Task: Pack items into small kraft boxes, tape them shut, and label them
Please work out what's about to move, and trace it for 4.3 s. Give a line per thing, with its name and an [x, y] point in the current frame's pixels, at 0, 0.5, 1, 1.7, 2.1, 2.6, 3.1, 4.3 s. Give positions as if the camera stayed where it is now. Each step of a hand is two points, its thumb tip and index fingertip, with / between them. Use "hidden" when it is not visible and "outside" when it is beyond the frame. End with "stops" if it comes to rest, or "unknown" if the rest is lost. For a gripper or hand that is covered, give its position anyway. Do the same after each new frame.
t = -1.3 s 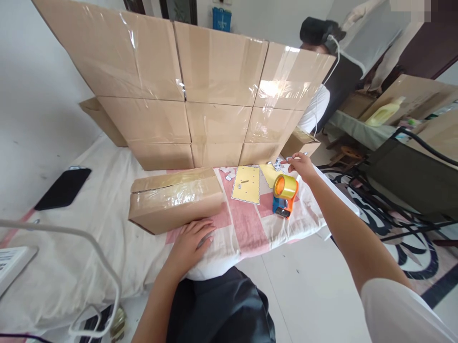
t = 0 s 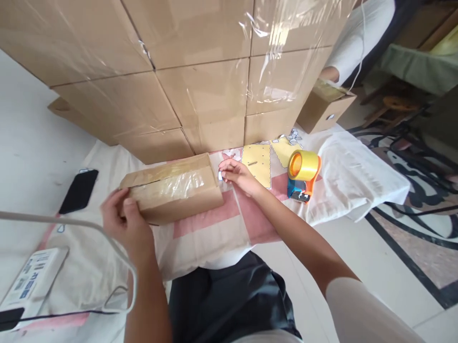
small taped kraft box: [172, 190] [167, 186] [168, 185] [163, 185] [164, 184] [162, 190] stops
small white label sticker: [220, 175] [218, 187] [216, 186] [215, 189] [214, 189] [214, 194] [214, 199] hidden
left hand: [133, 204]/[128, 192] [114, 201]/[119, 183] [117, 198]/[119, 182] [114, 200]/[118, 183] [116, 201]/[119, 183] [115, 202]/[116, 186] [113, 202]/[118, 185] unknown
right hand: [220, 175]/[221, 169] [214, 188]/[219, 185] [215, 186]/[220, 187] [214, 190]/[218, 189] [213, 188]/[218, 191] [211, 202]/[218, 198] [212, 204]/[209, 186] [210, 213]/[208, 191]

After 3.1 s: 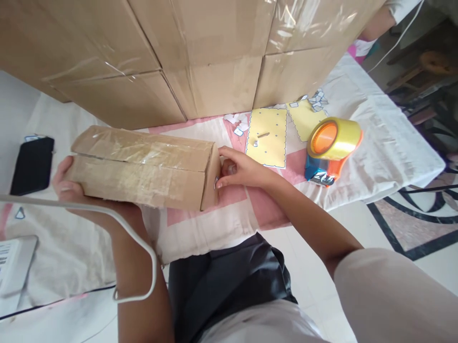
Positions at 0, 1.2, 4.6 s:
small taped kraft box: [145, 169] [148, 169] [393, 35]
right hand: [215, 189]/[210, 163] [213, 199]/[209, 170] [405, 79]/[405, 82]

